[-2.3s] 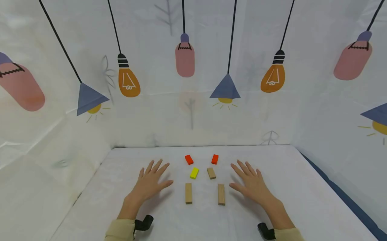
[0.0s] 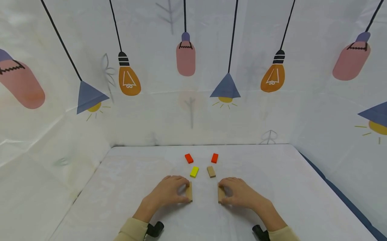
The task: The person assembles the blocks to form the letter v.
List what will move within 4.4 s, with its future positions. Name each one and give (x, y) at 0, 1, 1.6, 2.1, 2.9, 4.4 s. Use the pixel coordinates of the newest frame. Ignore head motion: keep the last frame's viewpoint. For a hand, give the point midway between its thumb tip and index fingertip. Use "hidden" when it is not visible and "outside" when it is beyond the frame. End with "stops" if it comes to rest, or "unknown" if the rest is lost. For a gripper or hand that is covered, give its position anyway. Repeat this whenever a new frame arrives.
long wooden block: (189, 191) (191, 193) (193, 193) (195, 192) (197, 194) (198, 196)
left hand: (190, 196) (192, 198) (194, 197) (197, 196) (199, 199) (199, 203)

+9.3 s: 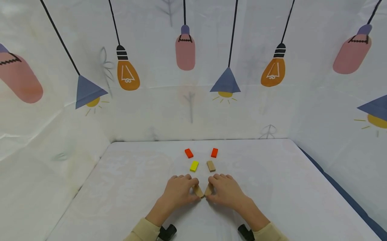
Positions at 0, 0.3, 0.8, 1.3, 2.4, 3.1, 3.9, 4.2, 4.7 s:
left hand: (198, 196) (198, 196) (198, 195) (199, 196) (203, 200) (205, 206) (207, 209) stops
right hand: (210, 196) (210, 196) (210, 196) (211, 196) (212, 185) (212, 177) (214, 169) stops

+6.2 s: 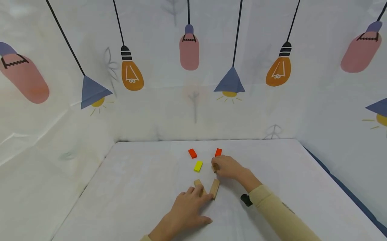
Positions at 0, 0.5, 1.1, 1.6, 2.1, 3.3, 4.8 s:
short wooden block: (215, 167) (216, 169) (217, 170) (218, 172) stops
right hand: (217, 173) (216, 173) (216, 173) (217, 176) (218, 176) stops

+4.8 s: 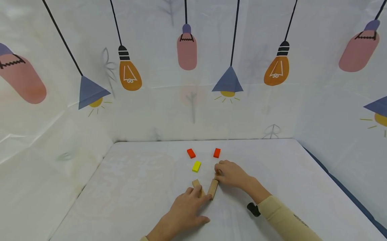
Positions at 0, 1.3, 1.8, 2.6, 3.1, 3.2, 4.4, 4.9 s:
right hand: (218, 179) (217, 178) (217, 179) (217, 178) (217, 178) (217, 177) (221, 160) (221, 158)

